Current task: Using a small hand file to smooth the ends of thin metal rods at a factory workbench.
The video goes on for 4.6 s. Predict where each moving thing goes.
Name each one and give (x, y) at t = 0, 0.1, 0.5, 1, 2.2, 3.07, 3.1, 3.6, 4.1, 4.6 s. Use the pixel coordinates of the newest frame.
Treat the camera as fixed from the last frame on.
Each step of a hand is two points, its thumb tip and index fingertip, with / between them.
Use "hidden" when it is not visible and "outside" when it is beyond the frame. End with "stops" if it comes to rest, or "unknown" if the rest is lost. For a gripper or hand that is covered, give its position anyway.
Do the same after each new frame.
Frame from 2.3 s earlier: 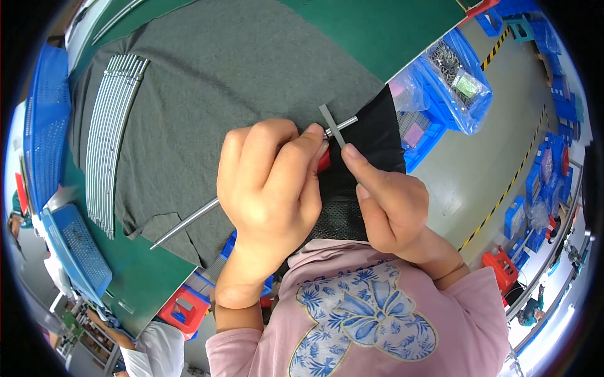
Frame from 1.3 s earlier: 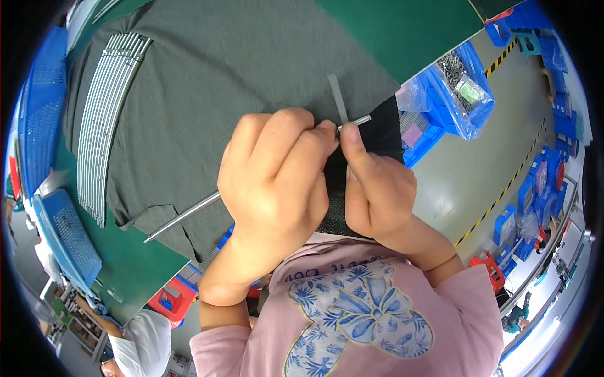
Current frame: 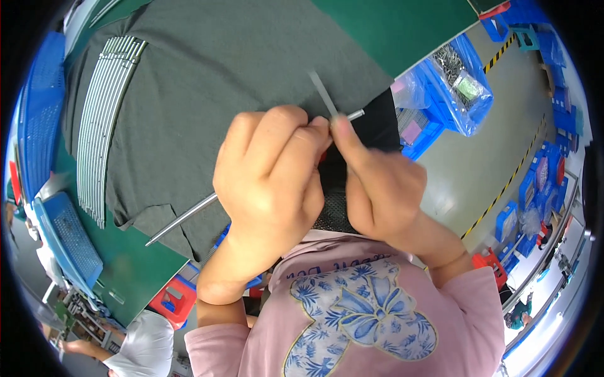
thin silver metal rod: (208, 201) (205, 201) (202, 202) (198, 205) (190, 198) (202, 195) stops
small flat hand file: (328, 102) (327, 101) (343, 147) (409, 85) (365, 109) (318, 110) (313, 102) (331, 136) (331, 140) (326, 131)
left hand: (308, 144)/(317, 124) (307, 146)/(316, 127) (306, 137)/(310, 128) (303, 134)/(302, 131) (292, 125)/(300, 107) (308, 130)/(312, 123) (308, 130)/(313, 124) (309, 134)/(312, 135) (308, 132)/(310, 135) (308, 134)/(308, 139)
right hand: (351, 167)/(335, 118) (352, 170)/(338, 123) (356, 183)/(352, 150) (360, 109)/(361, 117) (365, 143)/(354, 140) (324, 142)/(328, 150) (321, 140)/(328, 149) (326, 151)/(335, 157) (324, 152)/(334, 153) (320, 152)/(328, 150)

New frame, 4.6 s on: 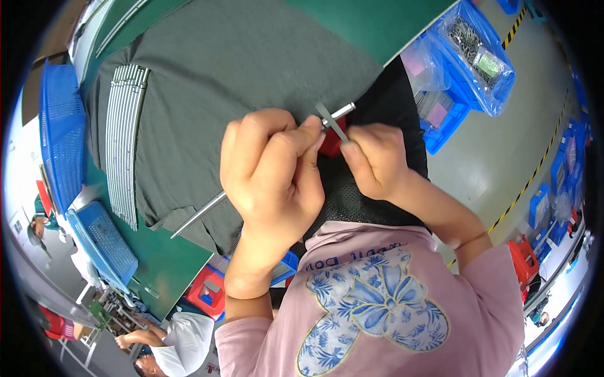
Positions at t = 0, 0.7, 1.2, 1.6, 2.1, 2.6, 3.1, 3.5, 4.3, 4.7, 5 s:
thin silver metal rod: (218, 198) (216, 202) (218, 199) (215, 203) (215, 204) (215, 204) (208, 208) (214, 202) (216, 198) stops
small flat hand file: (335, 126) (330, 124) (337, 127) (319, 111) (303, 100) (360, 139) (420, 77) (410, 70) (352, 123) (351, 124) (347, 122)
left hand: (313, 132)/(309, 139) (308, 130)/(304, 135) (308, 130)/(306, 133) (308, 129)/(304, 131) (307, 130)/(303, 136) (306, 132)/(301, 132) (300, 130)/(300, 120) (303, 127)/(305, 119) (311, 125)/(311, 119) stops
right hand: (331, 147)/(339, 144) (328, 145)/(336, 141) (329, 144)/(342, 141) (326, 145)/(338, 142) (325, 138)/(335, 134) (362, 156)/(368, 154) (379, 104)/(380, 109) (350, 85)/(369, 83) (386, 176)/(364, 137) (388, 182)/(360, 139) (383, 179)/(352, 135)

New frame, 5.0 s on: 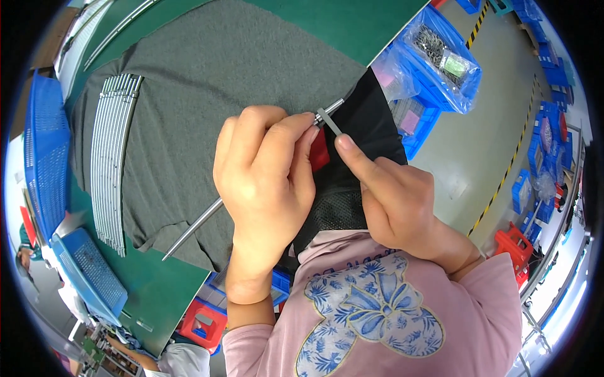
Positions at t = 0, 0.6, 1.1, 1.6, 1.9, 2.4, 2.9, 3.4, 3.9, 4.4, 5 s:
small flat hand file: (333, 126) (315, 103) (320, 110) (338, 134) (329, 124) (330, 127) (314, 105) (301, 91) (308, 101) (327, 129) (366, 143)
right hand: (372, 178)/(340, 136) (364, 159)/(329, 117) (361, 170)/(334, 126) (375, 180)/(347, 144) (360, 175)/(339, 134) (351, 181)/(335, 137) (340, 169)/(325, 124) (332, 159)/(314, 107) (336, 163)/(319, 115) (360, 178)/(336, 139) (383, 191)/(371, 150)

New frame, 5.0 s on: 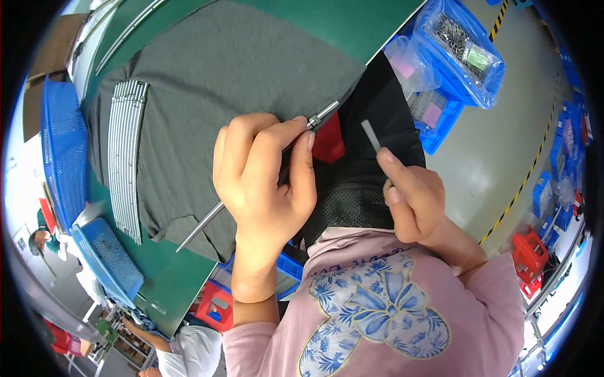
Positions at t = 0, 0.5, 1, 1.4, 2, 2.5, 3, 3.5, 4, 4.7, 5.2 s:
thin silver metal rod: (216, 209) (215, 211) (217, 211) (217, 207) (142, 327) (192, 230) (253, 178) (215, 213) (219, 211) stops
small flat hand file: (375, 141) (345, 131) (403, 86) (414, 63) (312, 148) (329, 100) (324, 67) (323, 115) (323, 127) (300, 103) (324, 127)
right hand: (391, 191)/(378, 149) (374, 177)/(361, 132) (325, 116)/(344, 117) (349, 80)/(365, 82) (312, 181)/(308, 185) (327, 132)/(320, 165) (327, 106)/(324, 137) (346, 140)/(344, 175) (336, 154)/(344, 171) (327, 142)/(331, 165) (337, 156)/(345, 176)

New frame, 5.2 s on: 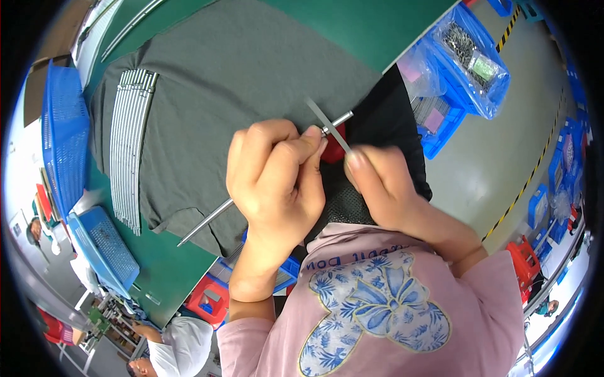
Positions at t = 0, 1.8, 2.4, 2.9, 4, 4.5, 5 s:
small flat hand file: (331, 128) (313, 106) (306, 99) (330, 131) (329, 132) (326, 129) (305, 108)
right hand: (343, 157)/(349, 177) (332, 149)/(342, 169) (326, 136)/(337, 162) (340, 159)/(346, 176) (334, 155)/(340, 175) (338, 159)/(344, 178) (325, 144)/(333, 166)

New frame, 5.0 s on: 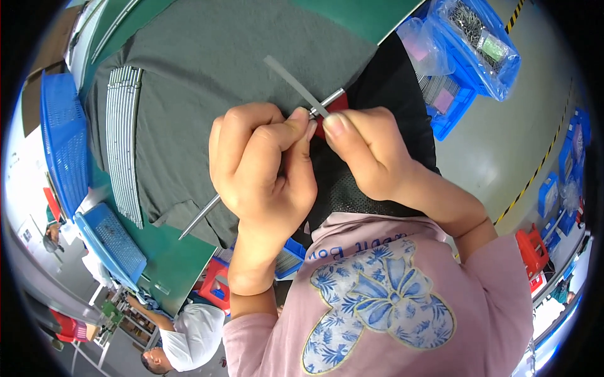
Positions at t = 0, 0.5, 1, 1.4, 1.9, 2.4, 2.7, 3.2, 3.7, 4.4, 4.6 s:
small flat hand file: (300, 89) (315, 105) (432, 71) (435, 62) (444, 55) (425, 65) (428, 63) (431, 59) (425, 49) (349, 107) (329, 113)
left hand: (305, 123)/(299, 132) (305, 120)/(298, 129) (301, 121)/(294, 121) (300, 120)/(293, 116) (300, 118)/(295, 116) (303, 120)/(297, 115) (306, 129)/(300, 122) (316, 132)/(308, 119) (313, 126)/(306, 116) (305, 122)/(294, 118) (303, 121)/(295, 113)
right hand: (322, 126)/(333, 149) (334, 135)/(344, 158) (383, 97)/(383, 72) (375, 98)/(376, 99) (347, 64)/(379, 69) (338, 104)/(347, 88) (333, 108)/(347, 86) (336, 114)/(359, 91) (339, 103)/(357, 86) (368, 139)/(362, 150) (350, 142)/(346, 153)

